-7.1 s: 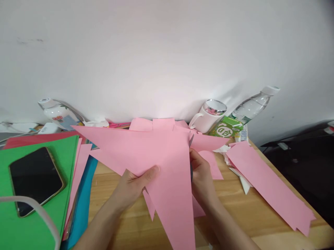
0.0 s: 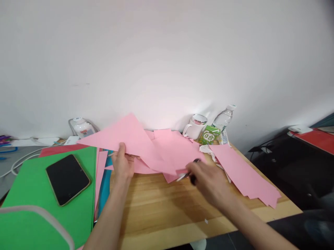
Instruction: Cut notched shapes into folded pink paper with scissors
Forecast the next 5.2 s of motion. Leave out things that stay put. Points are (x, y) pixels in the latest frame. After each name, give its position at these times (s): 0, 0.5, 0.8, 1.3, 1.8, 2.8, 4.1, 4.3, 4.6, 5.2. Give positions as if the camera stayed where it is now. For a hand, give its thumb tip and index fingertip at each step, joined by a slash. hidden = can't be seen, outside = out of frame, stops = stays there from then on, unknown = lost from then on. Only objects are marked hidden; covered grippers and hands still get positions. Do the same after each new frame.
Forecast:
black-handled scissors: (190, 174) (281, 130) (231, 160) (169, 199) (225, 169) (228, 172) (227, 181) (248, 184) (266, 185) (166, 177)
folded pink paper triangle: (129, 139) (120, 143) (156, 155) hidden hidden hidden hidden hidden hidden hidden
diagonally folded pink sheet: (162, 156) (220, 148) (194, 152) (166, 156) (162, 166) (144, 153) (134, 146) (125, 150) stops
pink paper strip: (240, 172) (240, 172) (240, 172) (240, 172) (240, 172) (240, 172) (240, 172) (243, 162) (247, 167) (250, 172)
pink paper strip: hidden hidden hidden hidden hidden (174, 160) (174, 160) (174, 160) (174, 160) (176, 151)
left hand: (124, 144)/(128, 146) (119, 146)/(122, 149) (153, 156)/(151, 158) (152, 158)/(158, 158) (149, 155)/(149, 153) (135, 149)/(136, 144) (130, 146)/(130, 144) (129, 145)/(129, 143) (129, 146)/(130, 145) (129, 148)/(130, 146)
right hand: (194, 172)/(189, 175) (266, 129)/(253, 120) unknown

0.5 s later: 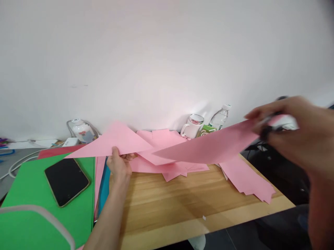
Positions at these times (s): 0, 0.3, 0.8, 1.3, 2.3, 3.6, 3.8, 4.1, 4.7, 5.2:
black-handled scissors: (270, 127) (225, 157) (167, 196) (222, 167) (224, 169) (224, 178) (244, 181) (261, 181) (165, 176) (167, 175)
folded pink paper triangle: (119, 143) (155, 154) hidden hidden hidden hidden hidden hidden hidden hidden
diagonally folded pink sheet: (214, 146) (192, 150) (165, 154) (161, 165) (143, 153) (134, 146) (125, 151) stops
pink paper strip: (244, 177) (244, 177) (244, 177) (244, 177) (244, 177) (244, 177) (237, 159) (242, 164) (245, 169) (245, 169)
pink paper strip: hidden hidden hidden hidden (172, 159) (172, 159) (172, 159) (172, 159) (174, 150) (172, 153)
left hand: (118, 146)/(121, 149) (151, 155)/(150, 157) (151, 157)/(156, 158) (148, 155)/(147, 153) (133, 149)/(135, 145) (129, 146)/(129, 144) (128, 146)/(128, 143) (127, 146)/(129, 145) (127, 149)/(129, 146) (129, 150)/(128, 147)

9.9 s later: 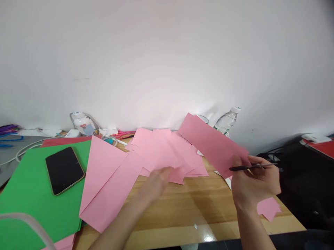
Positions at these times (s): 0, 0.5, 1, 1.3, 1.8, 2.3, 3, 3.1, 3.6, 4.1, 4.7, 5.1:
black-handled scissors: (252, 167) (257, 169) (259, 168) (202, 164) (205, 161) (173, 178) (198, 139) (214, 123) (194, 113) (173, 162) (174, 160) (159, 164)
folded pink paper triangle: hidden (147, 134) (156, 157) (141, 138) (148, 164) stops
diagonally folded pink sheet: (106, 181) (106, 181) (106, 181) (106, 181) (106, 181) (109, 180) (160, 132) (171, 146) (170, 117) (150, 113) (126, 108) (119, 89)
bunch of pink paper strips: (214, 144) (219, 140) (221, 140) (183, 146) (181, 153) (181, 153) hidden hidden hidden hidden hidden hidden
left hand: (165, 173)/(173, 170) (144, 152)/(146, 142) (162, 173)/(174, 167) (142, 153)/(142, 142) (132, 164)/(131, 163) (102, 174)/(88, 170) (142, 148)/(143, 138) (145, 148)/(147, 138) (160, 158)/(155, 166) unknown
right hand: (235, 156)/(247, 157) (243, 157)/(255, 159) (245, 155)/(257, 158) (197, 163)/(198, 161) (192, 161)/(196, 161) (163, 180)/(165, 175) (189, 134)/(192, 134) (196, 122)/(203, 122) (181, 118)/(189, 116) (164, 153)/(173, 155) (161, 154)/(171, 157) (148, 171)/(150, 159)

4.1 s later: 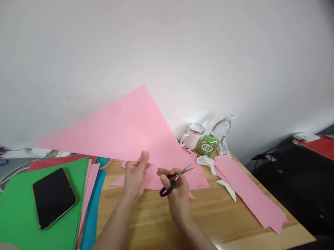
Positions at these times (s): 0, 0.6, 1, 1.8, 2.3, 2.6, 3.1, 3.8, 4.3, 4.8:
black-handled scissors: (173, 181) (174, 177) (159, 182) (161, 183) (160, 185) (160, 186) (159, 188) (159, 187) outside outside
diagonally folded pink sheet: (146, 147) (123, 142) (112, 126) (144, 145) (141, 145) (140, 148) (134, 150) (136, 150) (119, 171) (112, 175)
stack of colored paper with green top sheet: (47, 208) (47, 208) (47, 208) (47, 208) (47, 208) (47, 208) (47, 208) (47, 208) (20, 242) (9, 249)
right hand: (163, 171)/(173, 172) (161, 172)/(172, 173) (147, 193)/(149, 177) (151, 191)/(151, 179) (151, 191)/(150, 181) (151, 195)/(151, 182) (151, 195)/(149, 185) (150, 194)/(150, 186) outside outside

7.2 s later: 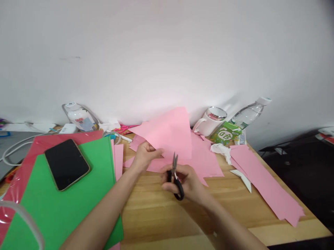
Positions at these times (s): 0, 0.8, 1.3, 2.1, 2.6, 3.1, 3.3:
black-handled scissors: (175, 177) (182, 165) (176, 169) (180, 167) stops
diagonally folded pink sheet: (168, 132) (177, 126) (171, 125) (176, 127) stops
left hand: (163, 143)/(163, 142) (171, 137)/(169, 139) (170, 138)/(168, 138) (174, 142)/(171, 140) stops
right hand: (160, 192)/(158, 179) (169, 170)/(172, 162) (167, 175)/(167, 163) stops

